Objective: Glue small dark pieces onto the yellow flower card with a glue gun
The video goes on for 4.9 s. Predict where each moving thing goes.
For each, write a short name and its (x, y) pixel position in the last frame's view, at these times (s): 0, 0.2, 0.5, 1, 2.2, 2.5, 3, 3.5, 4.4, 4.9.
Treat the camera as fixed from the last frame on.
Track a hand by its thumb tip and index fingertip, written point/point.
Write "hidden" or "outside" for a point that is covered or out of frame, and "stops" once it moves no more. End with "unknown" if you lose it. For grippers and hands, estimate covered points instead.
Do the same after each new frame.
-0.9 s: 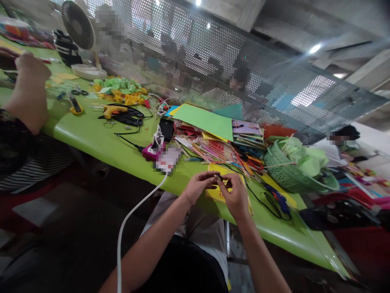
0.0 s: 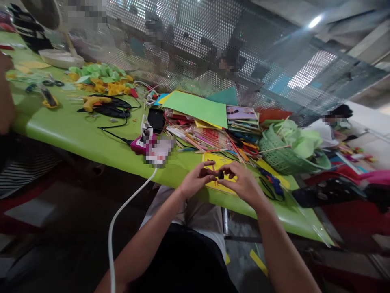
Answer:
small dark piece with pale underside: (221, 175) (227, 169) (222, 167) (219, 169) (218, 170) (223, 164) (218, 168) (220, 163) (213, 155) (230, 155)
blue glue gun: (273, 182) (273, 182) (273, 182) (273, 182) (273, 182) (273, 182) (273, 182) (273, 182) (282, 175) (268, 170)
left hand: (218, 176)/(215, 165) (206, 174)/(206, 169) (205, 178)/(207, 175) (204, 179)/(207, 175) (207, 167)/(210, 166) (210, 167)/(213, 164) (220, 171)/(220, 166) (223, 166)/(222, 165) (218, 152)/(215, 155) (250, 154)/(239, 156)
right hand: (219, 178)/(219, 171) (224, 169)/(227, 166) (217, 166)/(222, 168) (214, 169)/(221, 170) (219, 172)/(216, 169) (222, 165)/(221, 164) (223, 171)/(219, 165) (229, 171)/(229, 158) (283, 176)/(291, 178) (269, 176)/(279, 172)

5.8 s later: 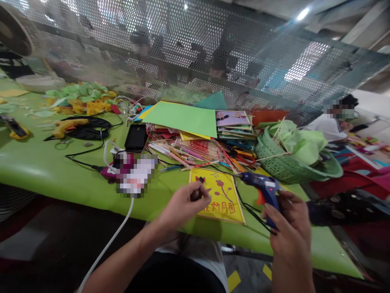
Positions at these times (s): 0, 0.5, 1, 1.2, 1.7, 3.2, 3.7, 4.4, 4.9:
small dark piece with pale underside: (196, 195) (148, 205) (176, 177) (187, 168) (192, 171) stops
blue glue gun: (266, 188) (295, 191) (276, 178) (265, 166) (235, 175) (227, 178) stops
left hand: (214, 201)/(206, 203) (155, 215)/(164, 200) (185, 181)/(184, 165) (195, 170)/(190, 165) (198, 173)/(197, 168) (198, 176)/(197, 170) stops
right hand: (266, 202)/(280, 193) (283, 199)/(284, 193) (270, 182)/(266, 178) (256, 174)/(253, 172) (234, 183)/(229, 185) (222, 184)/(218, 190) stops

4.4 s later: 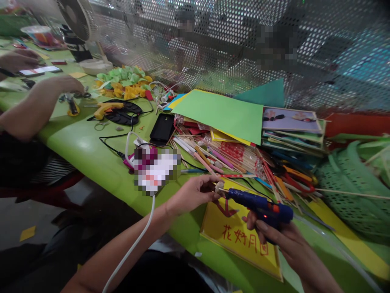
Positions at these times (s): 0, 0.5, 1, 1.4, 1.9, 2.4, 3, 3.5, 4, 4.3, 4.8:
blue glue gun: (266, 210) (268, 209) (271, 208) (266, 211) (266, 212) (265, 209) (270, 209) (270, 209) (292, 210) outside (369, 265)
left hand: (227, 199)/(225, 185) (226, 199)/(225, 184) (226, 200)/(225, 185) (227, 198)/(225, 185) (226, 196)/(226, 184) (226, 200)/(225, 184) (225, 201)/(226, 185) (225, 201)/(225, 185) (224, 198)/(223, 182) (221, 193)/(221, 179) (228, 204)/(226, 188)
right hand: (256, 218)/(251, 221) (256, 219)/(252, 222) (258, 216)/(253, 221) (255, 221)/(251, 224) (254, 221)/(252, 226) (254, 220)/(250, 221) (256, 218)/(253, 222) (257, 218)/(253, 221) (278, 220)/(265, 218) outside (354, 267)/(349, 263)

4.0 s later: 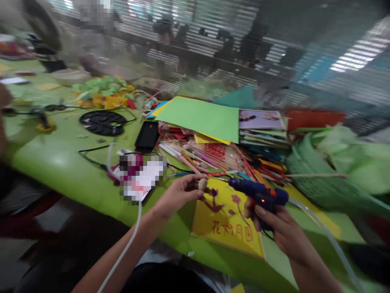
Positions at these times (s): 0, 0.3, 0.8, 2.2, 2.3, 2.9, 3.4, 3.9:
small dark piece with pale underside: (202, 184) (204, 183) (208, 189) hidden hidden hidden (224, 203) (222, 205)
blue glue gun: (263, 196) (374, 229) (323, 230) (315, 230) stops
left hand: (207, 194)/(207, 180) (205, 191)/(205, 178) (213, 200)/(211, 185) (219, 201)/(218, 206) (219, 202)/(218, 207) (217, 202)/(216, 205) (220, 203)/(216, 203) (218, 204)/(218, 203)
right hand: (253, 206)/(245, 207) (348, 232)/(336, 229) (315, 235)/(313, 233) (312, 237)/(317, 235) stops

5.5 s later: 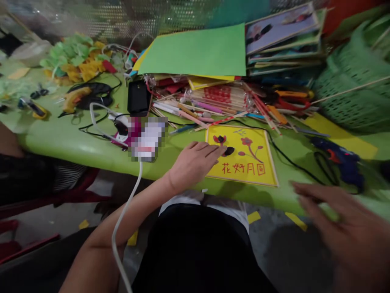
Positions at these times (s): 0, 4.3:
left hand: (214, 160)/(224, 149) (191, 162)/(191, 164)
right hand: (282, 202)/(273, 192) (288, 153)/(298, 146)

